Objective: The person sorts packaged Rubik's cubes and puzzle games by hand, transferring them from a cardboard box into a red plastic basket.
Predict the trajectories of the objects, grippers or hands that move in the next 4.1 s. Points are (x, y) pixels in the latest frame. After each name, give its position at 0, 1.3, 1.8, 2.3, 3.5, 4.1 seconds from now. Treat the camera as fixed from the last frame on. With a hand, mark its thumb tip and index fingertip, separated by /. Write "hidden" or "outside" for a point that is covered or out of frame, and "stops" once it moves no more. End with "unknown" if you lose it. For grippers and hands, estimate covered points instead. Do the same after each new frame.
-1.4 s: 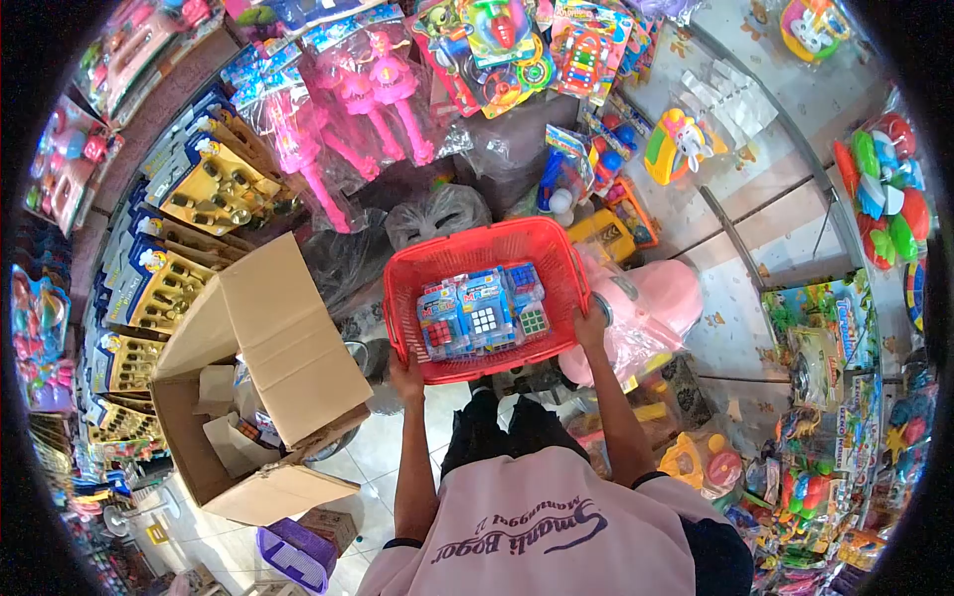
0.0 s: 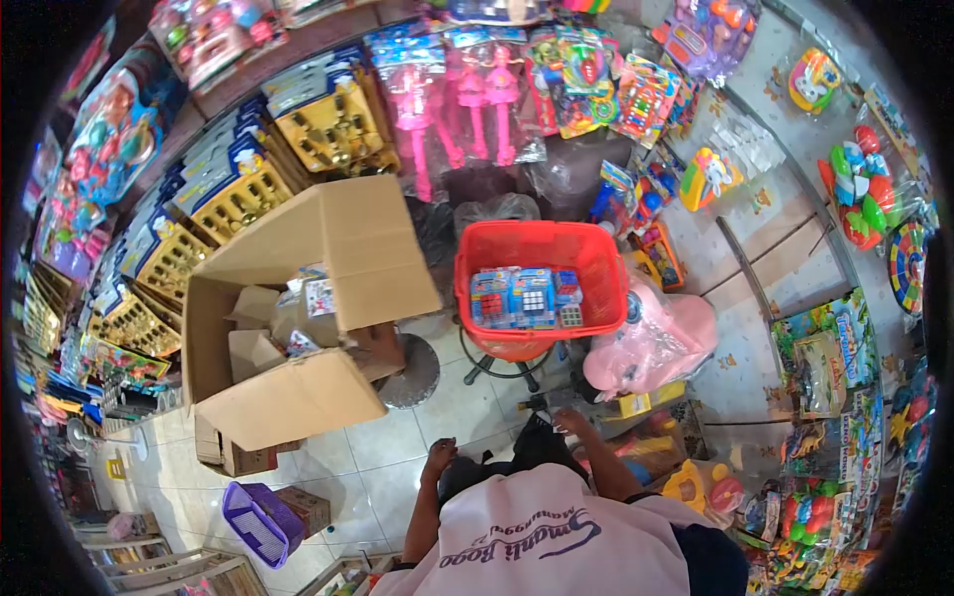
blue cube pack with brown card back: hidden hidden (280, 368) (230, 342) (220, 327) (188, 296)
left hand: (454, 438)/(456, 443) (238, 341)/(242, 327) (267, 363)/(277, 347) (219, 341)/(226, 336) (204, 332)/(202, 329) (184, 310)/(184, 302)
right hand: (549, 418)/(550, 418) (253, 332)/(261, 324) (290, 348)/(299, 333) (234, 329)/(238, 315) (239, 327)/(245, 311) (237, 340)/(232, 324)

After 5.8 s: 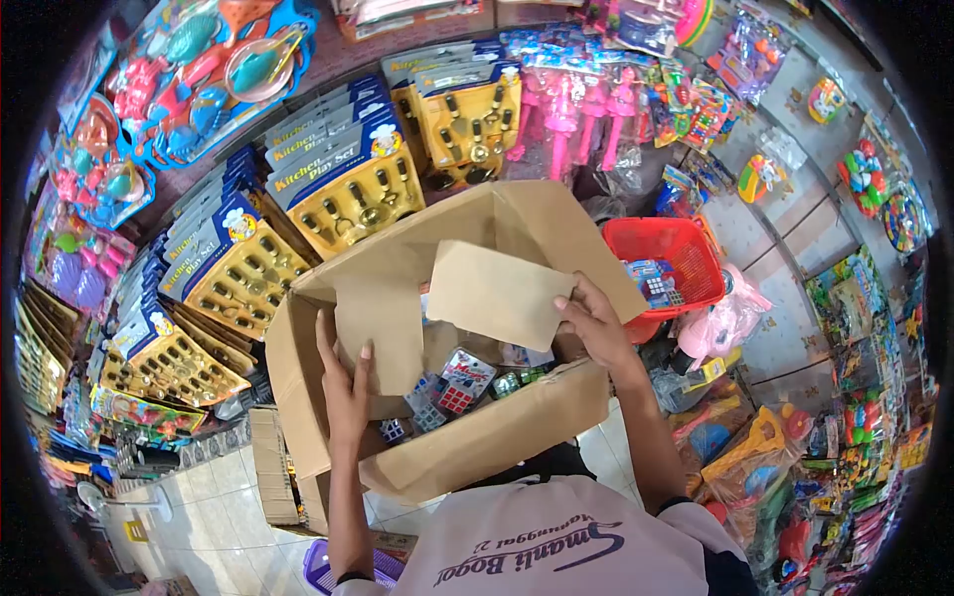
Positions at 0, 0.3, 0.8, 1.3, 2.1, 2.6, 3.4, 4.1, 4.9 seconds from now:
blue cube pack with brown card back: (379, 335) (486, 333) (672, 336) (671, 321) (650, 255) (630, 252) stops
blue cube pack with brown card back: (499, 294) (614, 279) (728, 308) (702, 317) (684, 290) (683, 258) (663, 283) stops
left hand: (365, 347)/(323, 314) (487, 360)/(463, 331) (697, 355)/(700, 344) (703, 327)/(693, 319) (679, 274)/(673, 268) (652, 259)/(648, 251) (656, 262)/(654, 245) (651, 260)/(649, 245) (659, 248)/(651, 243)
right hand: (558, 300)/(551, 287) (686, 316)/(680, 294) (769, 354)/(767, 342) (755, 344)/(741, 336) (712, 288)/(699, 280) (697, 255)/(690, 256) (671, 294)/(675, 284) (660, 299)/(650, 277) (669, 243)/(656, 247)

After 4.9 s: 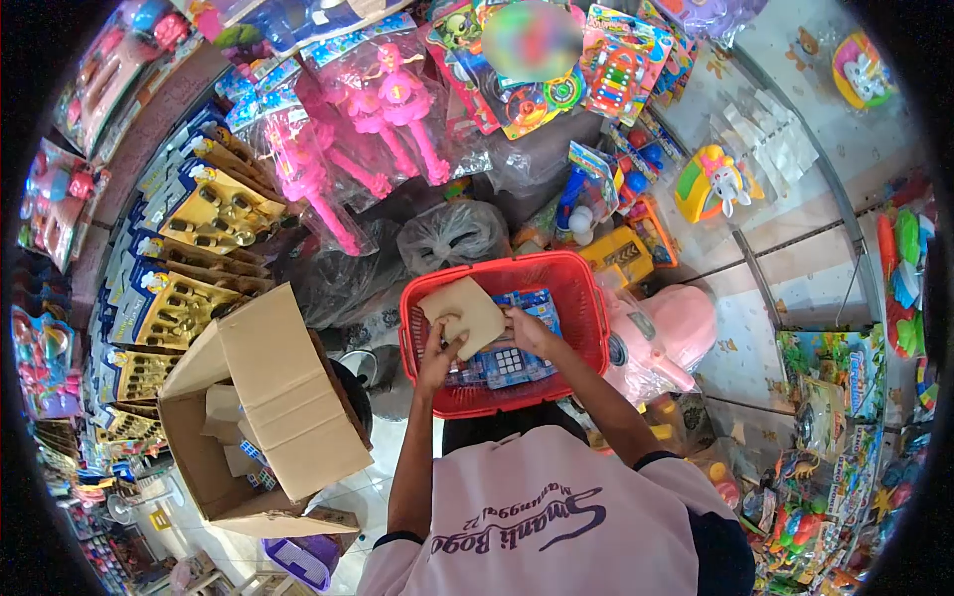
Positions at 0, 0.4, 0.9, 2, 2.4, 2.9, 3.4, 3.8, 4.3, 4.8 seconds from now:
blue cube pack with brown card back: (462, 316) (483, 317) (465, 319) (458, 328) (464, 328) (461, 338) stops
left hand: (465, 335)/(460, 322) (476, 337)/(474, 329) (467, 366)/(459, 343) (459, 378)/(447, 351) (462, 377)/(448, 351) (448, 428)/(444, 416) (437, 503)/(437, 501) (447, 504)/(447, 503) (432, 516)/(430, 512) (358, 530)/(359, 525)
right hand: (506, 309)/(489, 310) (506, 312)/(490, 317) (489, 333)/(481, 306) (474, 348)/(463, 311) (482, 350)/(481, 318) (509, 412)/(509, 406) (544, 484)/(544, 476) (527, 478)/(527, 476) (507, 488)/(511, 484) (422, 503)/(428, 498)

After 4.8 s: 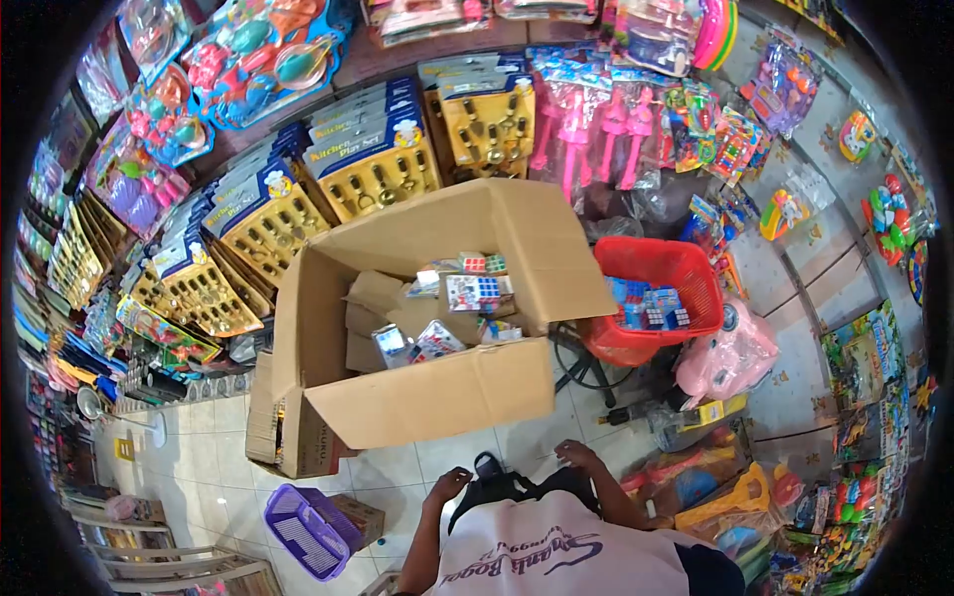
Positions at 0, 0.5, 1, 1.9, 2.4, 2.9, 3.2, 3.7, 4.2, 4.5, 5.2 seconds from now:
cube pack with slotted brown card back: (416, 314) (416, 314) (416, 314) (410, 291) (359, 268) (309, 266) (318, 266) (314, 264) (332, 252) (415, 272) (660, 364)
Magic cube pack with orange and green cube: (426, 282) (426, 282) (426, 282) (426, 282) (426, 282) (426, 282) (426, 282) (412, 298) (436, 276) (510, 318) (685, 398)
left hand: (470, 476)/(467, 475) (377, 388)/(386, 379) (389, 310)/(392, 296) (389, 320)/(399, 294) (355, 299)/(361, 276) (300, 277)/(312, 273) (309, 276)/(319, 273) (304, 274)/(312, 269) (321, 265)/(298, 240) (396, 310)/(416, 298) (655, 402)/(655, 399)
right hand: (554, 450)/(556, 451) (506, 412)/(512, 406) (437, 305)/(431, 302) (419, 277)/(416, 266) (361, 244)/(372, 246) (427, 308)/(415, 299) (430, 313)/(421, 310) (410, 276)/(406, 272) (434, 249)/(439, 232) (525, 282)/(544, 256) (725, 371)/(730, 362)

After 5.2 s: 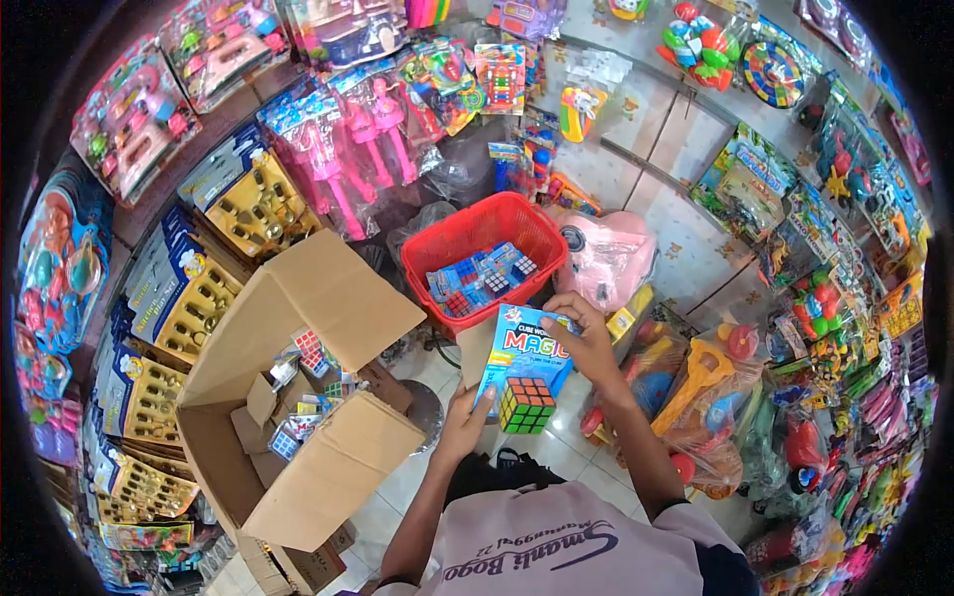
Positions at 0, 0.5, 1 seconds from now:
cube pack with slotted brown card back: (480, 352) (493, 249) (469, 241)
Magic cube pack with orange and green cube: (528, 368) (528, 255) (503, 236)
left hand: (492, 392)/(499, 384) (504, 268)/(511, 276) (465, 241)/(473, 250)
right hand: (545, 324)/(547, 311) (535, 282)/(539, 249) (507, 244)/(513, 219)

